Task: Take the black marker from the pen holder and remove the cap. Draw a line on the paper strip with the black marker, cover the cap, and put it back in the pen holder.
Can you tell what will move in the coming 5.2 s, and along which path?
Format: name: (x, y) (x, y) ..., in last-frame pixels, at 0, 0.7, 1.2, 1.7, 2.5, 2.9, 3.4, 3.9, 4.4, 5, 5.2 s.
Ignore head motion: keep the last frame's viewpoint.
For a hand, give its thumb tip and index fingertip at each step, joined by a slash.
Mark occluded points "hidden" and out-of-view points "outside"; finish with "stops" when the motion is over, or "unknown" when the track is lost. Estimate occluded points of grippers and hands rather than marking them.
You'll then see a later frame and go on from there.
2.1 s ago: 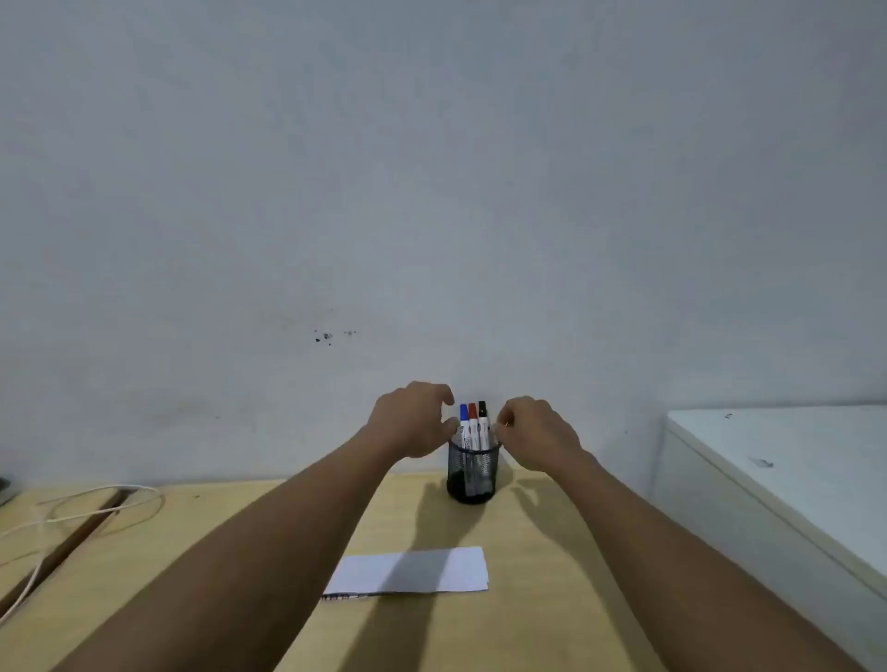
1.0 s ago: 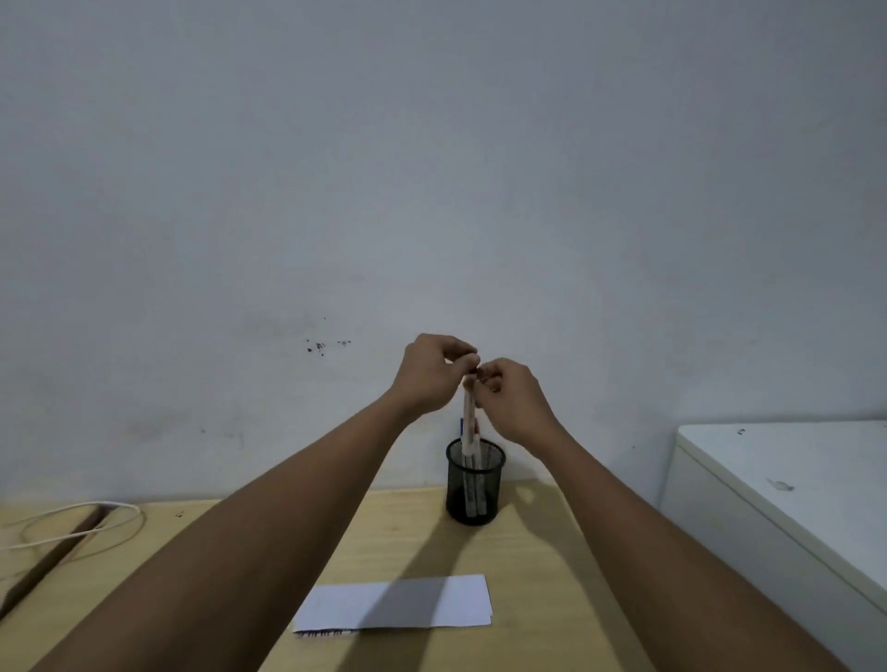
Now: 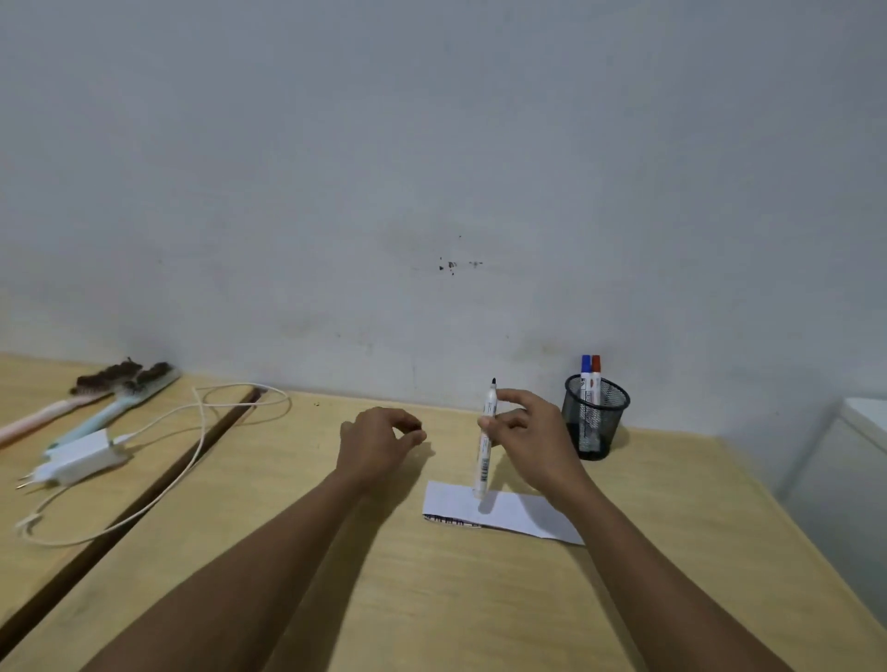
black marker: (486, 438) (482, 435) (474, 454) (471, 456) (474, 454) (506, 414) (565, 398) (643, 392) (638, 349) (625, 379) (613, 400)
black marker cap: (463, 379) (413, 449) (413, 449) (413, 449) (413, 449) (414, 445) (478, 412) (566, 404) (614, 324) (629, 343) (615, 363)
left hand: (424, 429)/(421, 430) (433, 490)/(410, 468) (429, 500)/(421, 497) (429, 502)/(420, 489) (427, 509)/(418, 487) (419, 439)/(412, 424) (475, 418)/(475, 410) (572, 415)/(570, 406) (625, 327)/(628, 309) (601, 364)/(597, 358) (592, 361)/(596, 363)
right hand: (480, 418)/(488, 401) (446, 443)/(450, 459) (442, 464)/(443, 477) (437, 466)/(437, 477) (441, 464)/(442, 479) (473, 420)/(470, 433) (524, 396)/(518, 407) (592, 383)/(583, 407) (619, 347)/(625, 325) (622, 363)/(627, 330) (615, 374)/(613, 347)

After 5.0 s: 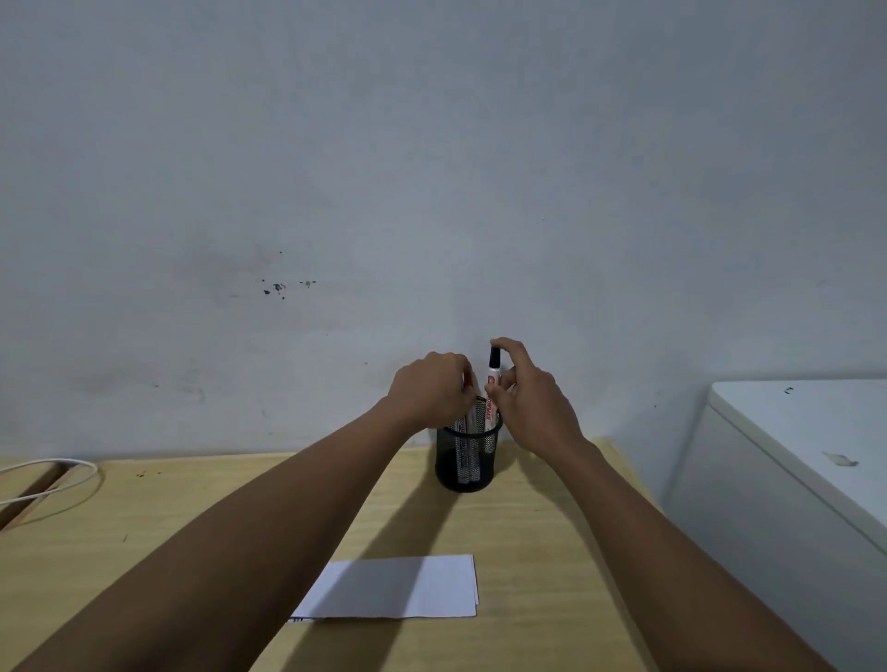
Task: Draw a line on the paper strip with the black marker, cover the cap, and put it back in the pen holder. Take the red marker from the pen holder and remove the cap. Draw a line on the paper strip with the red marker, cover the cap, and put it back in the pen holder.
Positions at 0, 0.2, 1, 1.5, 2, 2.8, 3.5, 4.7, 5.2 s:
black marker: (492, 399) (484, 423) (471, 425) stops
red marker: (473, 427) (468, 421) (434, 342) (375, 390) (339, 437) (366, 481) (324, 523) (311, 532) (341, 480)
black marker cap: (495, 356) (486, 379) (473, 380) (466, 381) stops
red marker cap: hidden hidden (395, 302) (300, 389) (267, 434) (245, 483) (229, 520) stops
left hand: (469, 383)/(468, 375) (460, 380)/(467, 380) (396, 282)/(395, 284) (296, 361)/(312, 390) (262, 402)/(278, 439) (249, 503)/(246, 470) (262, 598)/(251, 580) (261, 602)/(258, 581) (252, 534)/(231, 510)
right hand: (490, 379)/(491, 342) (485, 392)/(482, 360) (453, 371)/(457, 356) (329, 373)/(317, 389) (279, 436)/(280, 421) (323, 496)/(327, 483) (277, 546)/(281, 556) (266, 562)/(269, 574) (295, 500)/(304, 509)

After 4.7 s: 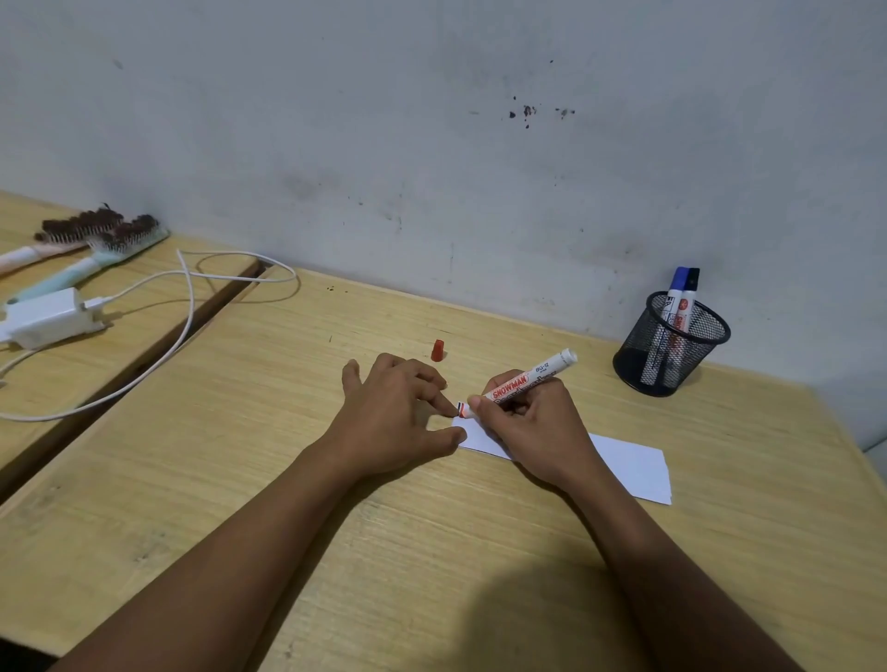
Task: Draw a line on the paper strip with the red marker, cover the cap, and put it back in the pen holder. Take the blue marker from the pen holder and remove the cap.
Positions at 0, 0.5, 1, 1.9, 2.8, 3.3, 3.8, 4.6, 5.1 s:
red marker: (521, 384) (574, 343) (652, 338) (808, 247) (712, 306) (690, 330) stops
blue marker: (665, 326) (665, 326) (665, 326) (665, 326) (679, 327) (691, 290) (799, 174) (620, 253) (574, 356)
red marker cap: (438, 349) (438, 349) (519, 327) (760, 235) (730, 261) (705, 282) stops
blue marker cap: (681, 277) (681, 277) (681, 277) (681, 277) (682, 281) (683, 247) (653, 167) (502, 239) (438, 359)
left hand: (466, 429)/(454, 411) (463, 368)/(437, 341) (520, 329)/(522, 319) (774, 249)/(772, 228) (691, 288)/(688, 270) (706, 250)/(698, 223) (715, 145)/(665, 182) (499, 201)/(505, 246) (444, 355)/(445, 324)
right hand: (471, 397)/(476, 409) (520, 349)/(521, 361) (597, 329)/(587, 344) (783, 274)/(824, 250) (716, 288)/(737, 244) (743, 274)/(749, 243) (814, 178)/(788, 180) (572, 249)/(569, 231) (533, 359)/(533, 352)

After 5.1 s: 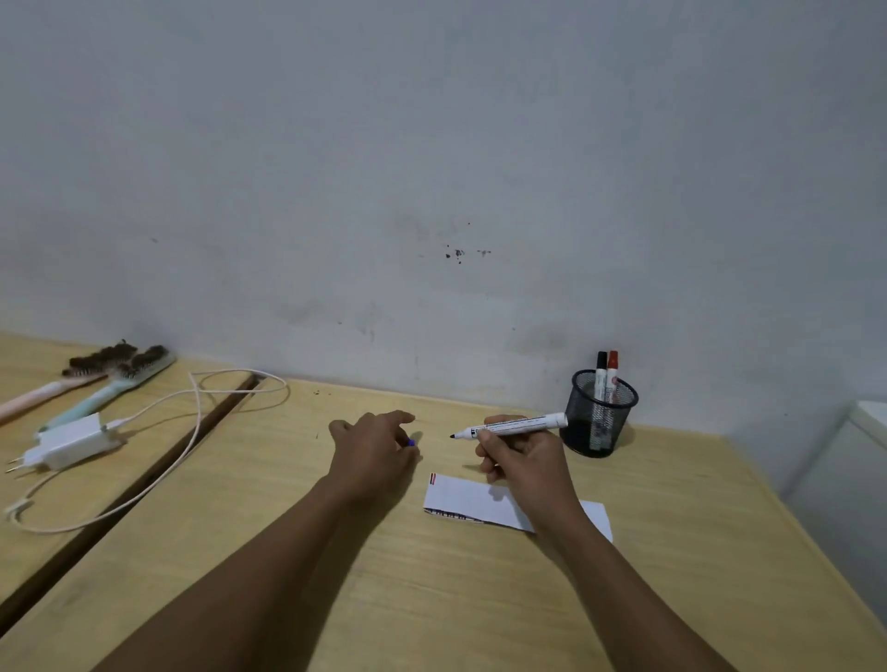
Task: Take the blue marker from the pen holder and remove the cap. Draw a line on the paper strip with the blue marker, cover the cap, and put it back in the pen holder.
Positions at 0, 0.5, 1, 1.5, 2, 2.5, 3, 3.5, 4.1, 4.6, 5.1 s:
blue marker: (511, 427) (488, 442) (485, 451) (484, 451) (487, 449) (525, 412) (608, 387) (672, 363) (644, 351) (620, 390) (612, 397)
blue marker cap: (410, 443) (412, 447) (412, 447) (412, 447) (412, 447) (412, 444) (522, 392) (597, 369) (663, 304) (625, 351) (612, 359)
left hand: (414, 439)/(413, 413) (439, 495)/(416, 476) (437, 502)/(430, 487) (437, 505)/(427, 491) (436, 504)/(426, 489) (420, 440)/(419, 433) (517, 399)/(524, 392) (601, 377)/(599, 367) (631, 354)/(612, 315) (604, 404)/(584, 380) (605, 394)/(574, 354)
right hand: (482, 433)/(481, 427) (459, 444)/(457, 459) (455, 452)/(452, 472) (452, 451)/(450, 473) (454, 451)/(454, 467) (493, 409)/(487, 421) (568, 371)/(557, 392) (637, 340)/(617, 384) (642, 331)/(654, 303) (616, 370)/(623, 337) (620, 357)/(616, 329)

